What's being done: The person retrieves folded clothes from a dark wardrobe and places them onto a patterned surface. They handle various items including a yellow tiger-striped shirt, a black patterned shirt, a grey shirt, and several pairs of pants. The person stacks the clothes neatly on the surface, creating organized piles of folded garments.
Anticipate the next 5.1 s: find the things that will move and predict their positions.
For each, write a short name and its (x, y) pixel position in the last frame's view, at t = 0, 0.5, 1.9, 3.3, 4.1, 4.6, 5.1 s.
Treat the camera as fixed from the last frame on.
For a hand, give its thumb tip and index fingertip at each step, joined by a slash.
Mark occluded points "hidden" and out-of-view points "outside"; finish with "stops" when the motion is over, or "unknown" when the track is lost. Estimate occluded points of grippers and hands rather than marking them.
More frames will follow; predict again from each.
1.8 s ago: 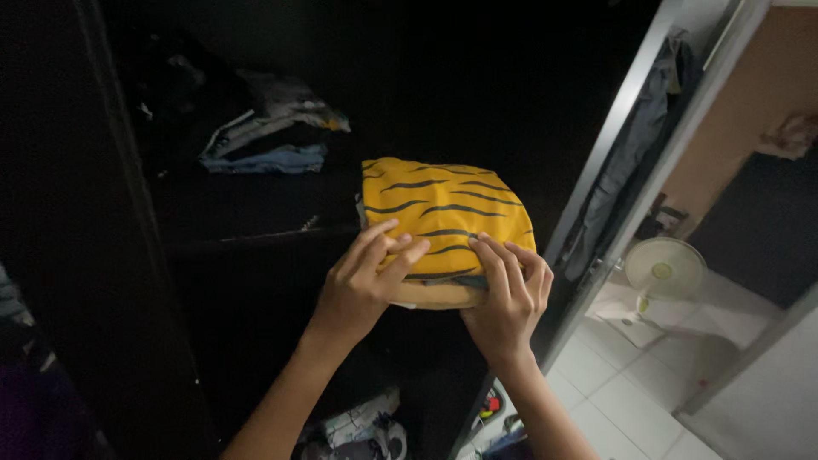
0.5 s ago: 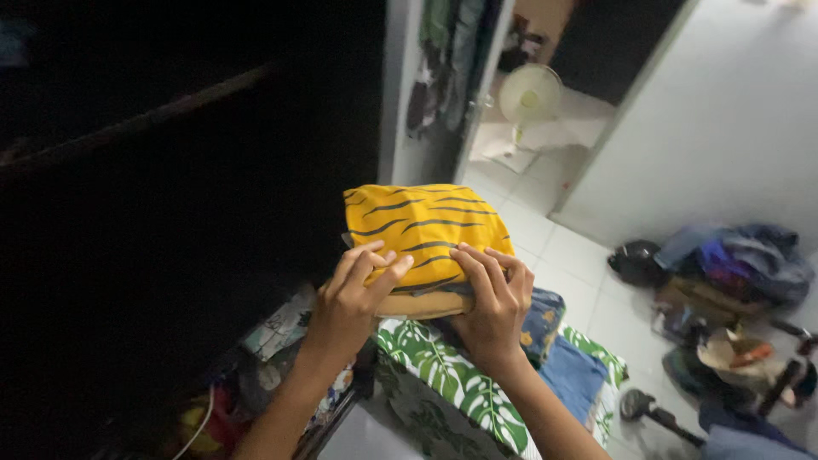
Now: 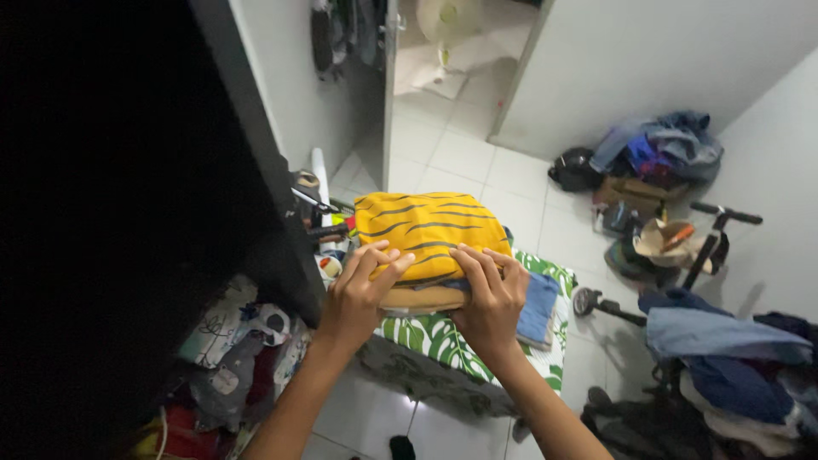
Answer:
folded clothes with yellow tiger-striped shirt on top: (428, 245) (447, 275) (445, 237) (419, 207) (418, 252) stops
left hand: (379, 287)/(410, 256) (401, 301)/(430, 281) (401, 255)/(430, 229) (386, 216)/(402, 194) (394, 292)/(404, 257) (403, 302)/(403, 264) (414, 263)/(396, 224)
right hand: (440, 287)/(457, 252) (462, 322)/(471, 285) (464, 274)/(463, 237) (428, 230)/(430, 200) (423, 286)/(419, 260) (409, 312)/(415, 269) (418, 265)/(438, 231)

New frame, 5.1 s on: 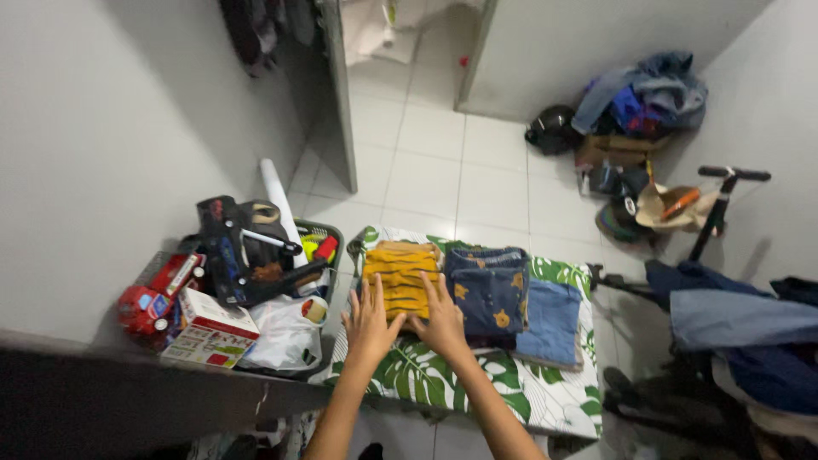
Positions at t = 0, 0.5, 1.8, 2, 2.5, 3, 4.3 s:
left hand: (404, 316)/(374, 274) (401, 357)/(353, 308) outside outside outside unknown
right hand: (409, 317)/(426, 273) (417, 337)/(445, 286) outside outside outside outside unknown

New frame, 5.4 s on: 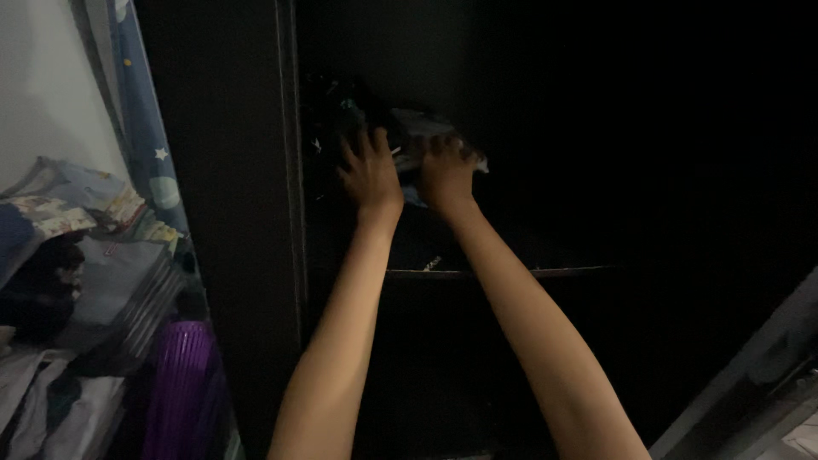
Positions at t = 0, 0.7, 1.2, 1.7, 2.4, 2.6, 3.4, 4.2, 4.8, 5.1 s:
folded clothes with black patterned shirt on top: (340, 112) (342, 114) (347, 127) (361, 161) (366, 156) (373, 152) (386, 161) (409, 141) (481, 185) (517, 222)
stack of white and light blue printed clothes: (435, 153) (431, 155) (451, 171) (510, 196) (521, 189) stops
left hand: (392, 184)/(377, 128) (387, 197)/(376, 157) (397, 201)/(390, 174) (445, 238)/(447, 203) (417, 215)/(353, 171) (416, 212)/(384, 162) (417, 196)/(408, 166) (419, 204)/(403, 153) (493, 253)/(482, 219) (513, 301)/(523, 274)
right hand: (424, 171)/(425, 135) (422, 160)/(417, 139) (439, 174)/(438, 173) (515, 201)/(499, 178) (424, 200)/(422, 146) (425, 203)/(422, 139) (443, 157)/(426, 133) (459, 146)/(446, 129) (535, 214)/(539, 204) (564, 282)/(592, 268)

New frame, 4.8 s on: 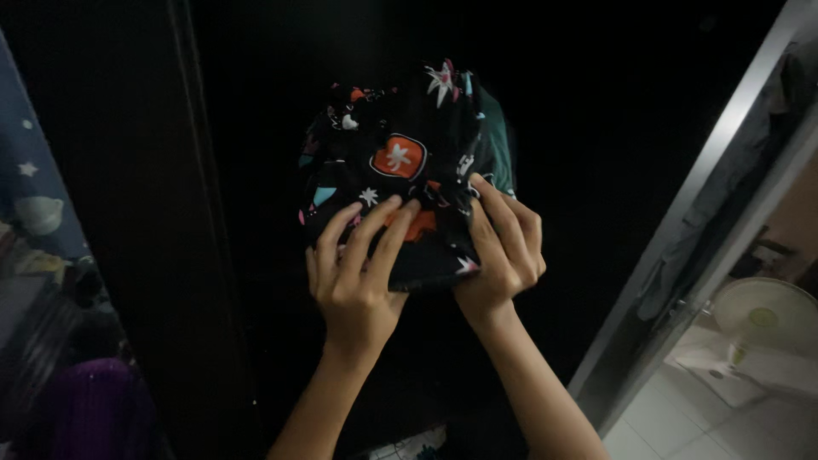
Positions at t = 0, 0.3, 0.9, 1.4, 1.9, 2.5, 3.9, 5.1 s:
folded clothes with black patterned shirt on top: (404, 179) (448, 224) (506, 357) outside outside outside outside (582, 447)
left hand: (425, 244)/(409, 210) (450, 293)/(456, 266) (492, 413)/(515, 381) outside outside outside outside (546, 459)/(572, 458)
right hand: (462, 201)/(465, 190) (497, 271)/(521, 252) (562, 398)/(578, 379) outside outside outside outside outside

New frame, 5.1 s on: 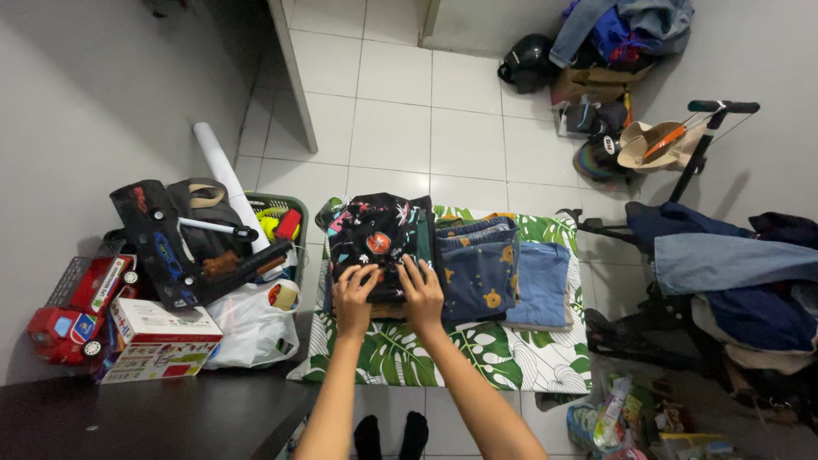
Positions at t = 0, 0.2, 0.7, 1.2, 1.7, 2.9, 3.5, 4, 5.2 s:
folded clothes with black patterned shirt on top: (380, 247) (381, 253) (379, 258) (382, 263) (367, 262) stops
left hand: (364, 292)/(379, 271) (363, 305)/(378, 278) (370, 316)/(376, 283) (376, 295)/(378, 282) (377, 268)/(378, 249) outside/(184, 447) outside outside unknown
right hand: (409, 284)/(401, 265) (405, 298)/(398, 276) (389, 316)/(396, 280) (404, 304)/(401, 290) (423, 282)/(422, 269) (342, 396)/(319, 345) outside outside unknown

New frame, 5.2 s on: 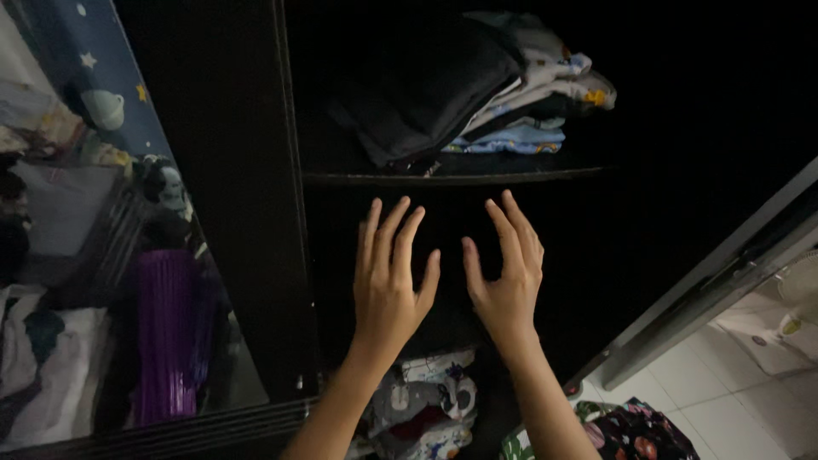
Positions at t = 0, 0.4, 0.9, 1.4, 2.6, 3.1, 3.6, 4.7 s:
folded dark grey shirt bundle: (422, 89) (422, 89) (441, 85) (439, 94) (577, 250) (587, 320) (627, 393) outside
left hand: (438, 252)/(419, 210) (446, 174)/(429, 132) (437, 144)/(424, 95) (438, 142)/(423, 90) (547, 292)/(563, 275) (523, 339)/(559, 323) (543, 411)/(593, 386) outside
right hand: (468, 242)/(491, 204) (478, 160)/(489, 119) (487, 115)/(455, 79) (484, 90)/(466, 74) (595, 295)/(607, 283) (584, 349)/(601, 329) (611, 420)/(632, 403) outside

